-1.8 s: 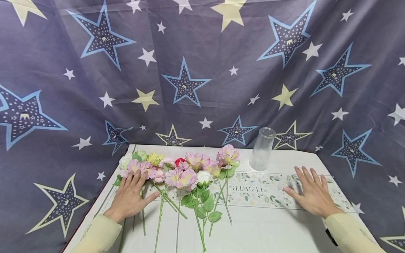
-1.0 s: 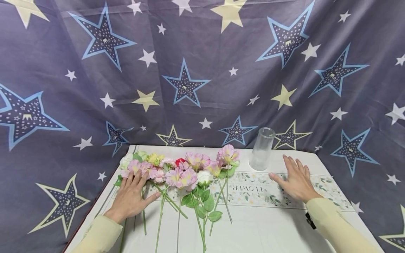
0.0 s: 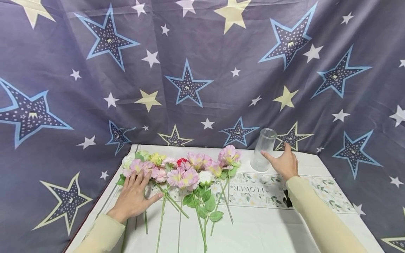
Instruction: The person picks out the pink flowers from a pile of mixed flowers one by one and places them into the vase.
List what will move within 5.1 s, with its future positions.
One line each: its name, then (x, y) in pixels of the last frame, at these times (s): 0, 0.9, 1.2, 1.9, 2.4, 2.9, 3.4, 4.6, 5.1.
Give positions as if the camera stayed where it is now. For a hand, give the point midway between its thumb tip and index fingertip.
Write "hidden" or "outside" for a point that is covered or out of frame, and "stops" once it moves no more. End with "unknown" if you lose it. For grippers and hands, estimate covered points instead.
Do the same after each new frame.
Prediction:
clear glass vase: (263, 150) (263, 150) (264, 150) (263, 150) (263, 152) (262, 156) (262, 159) (259, 172) (259, 177)
right hand: (268, 146) (265, 143) (263, 142) (262, 141) (262, 142) (261, 146) (260, 150) (257, 162) (258, 166)

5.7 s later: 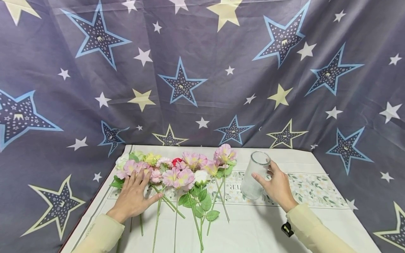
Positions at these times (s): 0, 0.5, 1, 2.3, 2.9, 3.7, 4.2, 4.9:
pink and yellow flower: (178, 179) (178, 179) (178, 179) (178, 179) (178, 179) (178, 179) (183, 173) (194, 168)
left hand: (151, 181) (153, 182) (154, 183) (165, 195) (171, 201) (172, 205) (177, 200) (192, 193)
right hand: (253, 165) (254, 169) (259, 177) (238, 201) (231, 202) (229, 203) (226, 201) (222, 196)

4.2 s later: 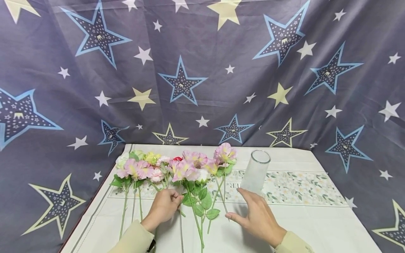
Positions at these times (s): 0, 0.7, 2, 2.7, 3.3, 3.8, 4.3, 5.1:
pink and yellow flower: (184, 172) (194, 167) (212, 160) (221, 160) (228, 159) (234, 153) (243, 145) (269, 124)
left hand: (177, 199) (192, 191) (212, 185) (216, 186) (214, 185) (203, 189) (193, 194) (188, 196)
right hand: (227, 199) (223, 194) (212, 195) (215, 192) (219, 188) (224, 182) (231, 175) (246, 154)

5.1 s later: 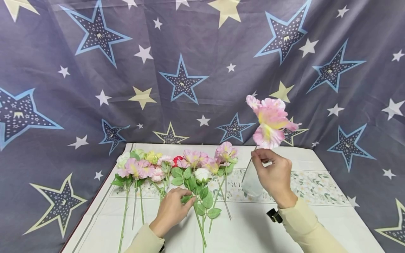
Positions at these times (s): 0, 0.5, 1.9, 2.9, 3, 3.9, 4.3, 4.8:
pink and yellow flower: (271, 123) (297, 107) (280, 117) (260, 135) stops
right hand: (248, 153) (263, 138) (263, 144) (257, 152) (257, 152) (262, 159) (257, 169) (255, 181)

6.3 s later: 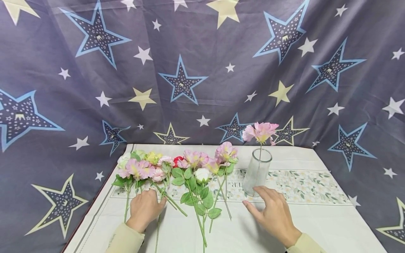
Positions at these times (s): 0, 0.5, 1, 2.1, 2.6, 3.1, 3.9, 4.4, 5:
pale pink peony stem with bud: (163, 169) (163, 169) (163, 169) (165, 143) (168, 138) (174, 135) (198, 132) (204, 133) (216, 131)
left hand: (156, 200) (156, 208) (153, 209) (164, 188) (175, 185) (187, 181) (203, 180) (214, 179) (225, 178)

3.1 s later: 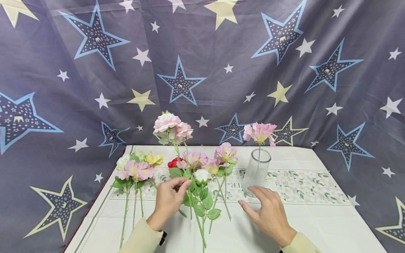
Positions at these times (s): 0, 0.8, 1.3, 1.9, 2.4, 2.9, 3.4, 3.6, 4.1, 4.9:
pale pink peony stem with bud: (173, 136) (197, 133) (203, 133) (215, 132) (215, 134) (217, 133) (231, 123) (236, 118) (249, 109) (277, 83)
left hand: (186, 182) (202, 181) (213, 180) (224, 179) (225, 179) (225, 179) (214, 180) (207, 180) (192, 184) (190, 190)
right hand: (238, 194) (233, 190) (229, 187) (223, 185) (223, 184) (226, 184) (233, 176) (237, 173) (243, 165) (260, 146)

